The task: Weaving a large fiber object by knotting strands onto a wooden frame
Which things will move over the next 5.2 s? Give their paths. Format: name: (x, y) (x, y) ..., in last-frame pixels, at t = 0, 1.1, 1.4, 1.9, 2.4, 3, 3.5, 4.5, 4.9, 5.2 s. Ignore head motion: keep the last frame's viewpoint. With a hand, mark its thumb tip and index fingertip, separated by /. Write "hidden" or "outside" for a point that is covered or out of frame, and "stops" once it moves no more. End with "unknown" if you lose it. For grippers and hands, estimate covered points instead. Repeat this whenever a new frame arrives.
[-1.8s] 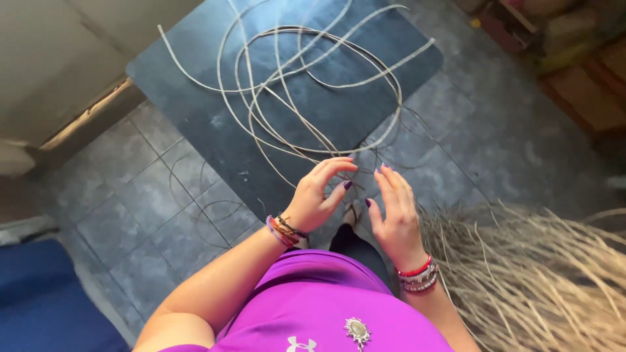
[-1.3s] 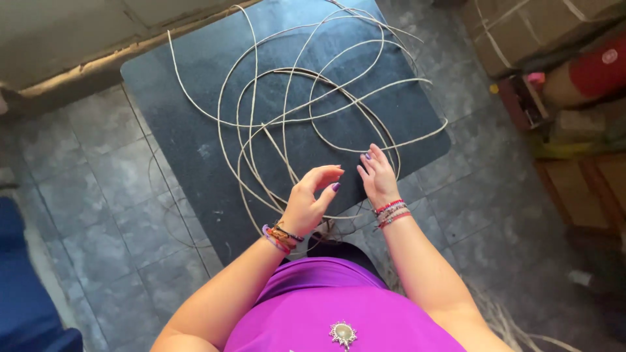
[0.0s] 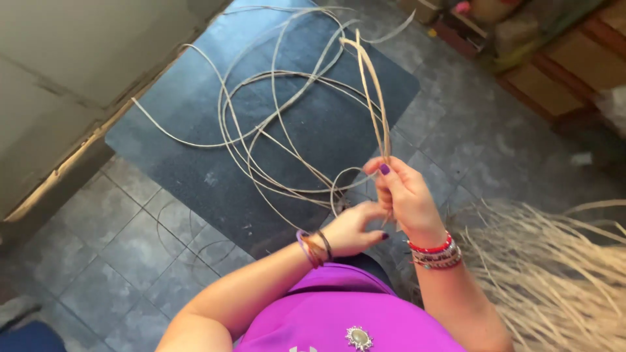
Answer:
long tan fiber strand: (383, 147) outside outside outside outside outside outside outside outside outside
left hand: (385, 237)/(393, 219) (516, 304)/(526, 322) outside outside outside outside outside outside outside outside
right hand: (385, 165)/(368, 165) outside outside outside outside outside outside outside outside outside

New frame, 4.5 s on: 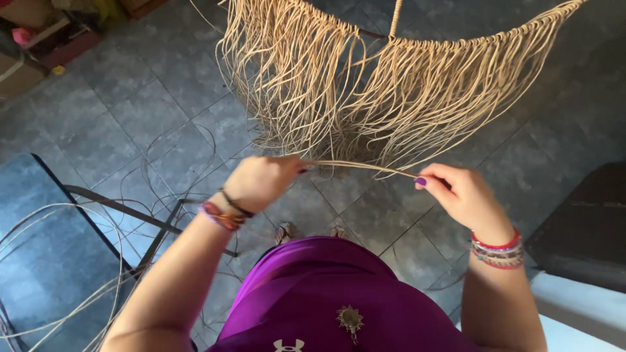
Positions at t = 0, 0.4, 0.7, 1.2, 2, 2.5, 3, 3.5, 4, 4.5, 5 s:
long tan fiber strand: (360, 165) (343, 176) (333, 164) (336, 122) (351, 76) outside (294, 3) (377, 54) (364, 30) (332, 52) (363, 46)
left hand: (297, 170)/(293, 170) (315, 182)/(330, 169) (306, 184)/(312, 138) (271, 101)/(281, 90) (308, 100)/(309, 77) (365, 75)/(364, 47) (372, 75)/(368, 81) (374, 36)/(373, 42) (345, 32)/(352, 10) (295, 27)/(289, 40) (334, 25)/(338, 34)
right hand: (426, 182)/(419, 185) (352, 179)/(350, 178) (348, 169)/(346, 171) (396, 110)/(383, 119) (414, 80)/(406, 79) (376, 16)/(368, 11) (380, 47)/(385, 10) (380, 78)/(380, 77) (377, 69)/(373, 69) (373, 62)/(366, 63) (377, 60)/(367, 61)

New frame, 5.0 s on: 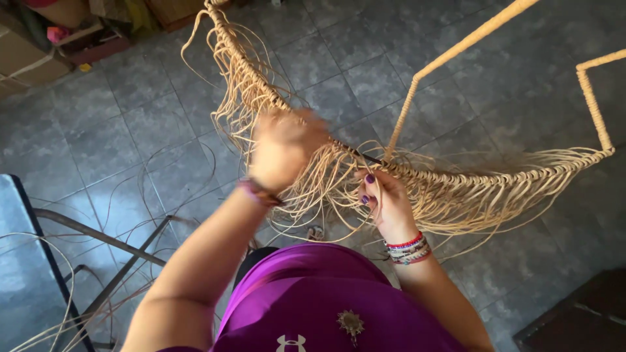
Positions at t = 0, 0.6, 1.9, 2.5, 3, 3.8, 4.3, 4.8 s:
long tan fiber strand: (352, 164) (318, 124) (341, 186) (323, 121) (309, 112) (272, 178) (260, 202) (312, 213)
left hand: (322, 144)/(326, 151) (264, 123)/(270, 117) (380, 166)/(387, 149) (347, 103)/(350, 132) (331, 81)/(336, 105) (332, 170)/(342, 198) (330, 192)/(325, 213) (329, 188)/(343, 178)
right hand: (366, 178)/(357, 175) (369, 180)/(359, 176) (387, 183)/(383, 182) (374, 183)/(371, 181) (365, 186)/(351, 192) (340, 209)/(342, 205) (360, 166)/(359, 163) (365, 164)/(356, 148)

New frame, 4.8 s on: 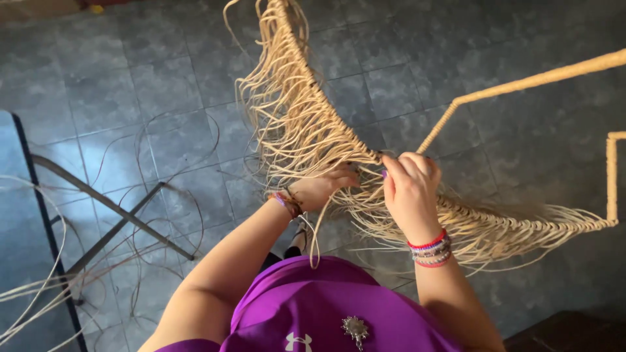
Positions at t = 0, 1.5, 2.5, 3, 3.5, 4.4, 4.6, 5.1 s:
long tan fiber strand: hidden (50, 232) outside outside (60, 273) (283, 283) (299, 280) (358, 286)
left hand: (344, 192)/(361, 185) outside/(0, 279) (2, 244)/(24, 250) outside (84, 330)/(92, 334) (256, 293)/(281, 273) (306, 297)/(314, 311) (348, 257)/(368, 247)
right hand: (387, 176)/(382, 159) (47, 217)/(42, 213) outside outside outside (284, 324)/(289, 306) (304, 347)/(296, 330) (353, 303)/(345, 311)

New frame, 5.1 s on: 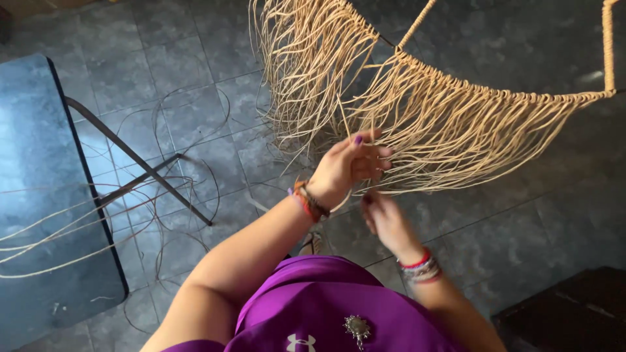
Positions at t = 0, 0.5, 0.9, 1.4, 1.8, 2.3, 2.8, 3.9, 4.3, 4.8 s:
long tan fiber strand: (372, 176) (412, 119) (345, 125) (344, 115) (351, 127) (357, 119) (344, 115) (317, 82) (336, 76) outside
left hand: (361, 138)/(380, 134) (360, 177)/(373, 177) (337, 81)/(366, 85) (328, 40)/(339, 65) (272, 66)/(264, 94) (276, 88)/(281, 90) (290, 105)/(298, 105) (255, 40)/(264, 40) (265, 54)/(267, 54) (362, 88)/(378, 61)
right hand: (368, 200)/(361, 207) (416, 119)/(397, 122) (353, 148)/(343, 161) (356, 148)/(346, 148) (402, 164)/(397, 159) (431, 159)/(426, 156) (389, 135)/(382, 137) (372, 122)/(366, 133) (395, 111)/(387, 105) (396, 35)/(392, 29)

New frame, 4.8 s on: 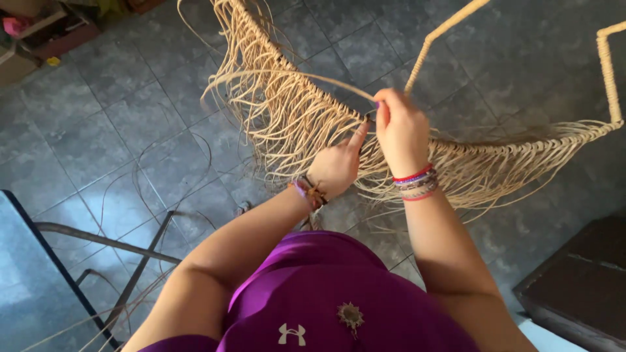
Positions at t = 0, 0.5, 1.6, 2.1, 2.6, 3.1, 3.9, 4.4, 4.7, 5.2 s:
long tan fiber strand: (298, 74) (284, 75) (339, 133) (343, 133) (372, 137) (334, 107) (336, 167) (321, 3) outside outside
left hand: (356, 154)/(366, 123) (361, 153)/(362, 124) (384, 96)/(385, 87) (286, 120)/(283, 124) (343, 110)/(336, 113) (286, 96)/(300, 89) (370, 149)/(387, 138) (371, 47)/(359, 77) (364, 43)/(356, 71) (357, 34)/(352, 60)
right hand: (383, 104)/(377, 100) (382, 113)/(380, 118) (388, 147)/(384, 144) (401, 145)/(390, 145) (390, 150)/(379, 149) (384, 153)/(373, 151) (379, 147)/(366, 149) (378, 154)/(373, 151) (372, 159)/(358, 156) (370, 164)/(357, 160)

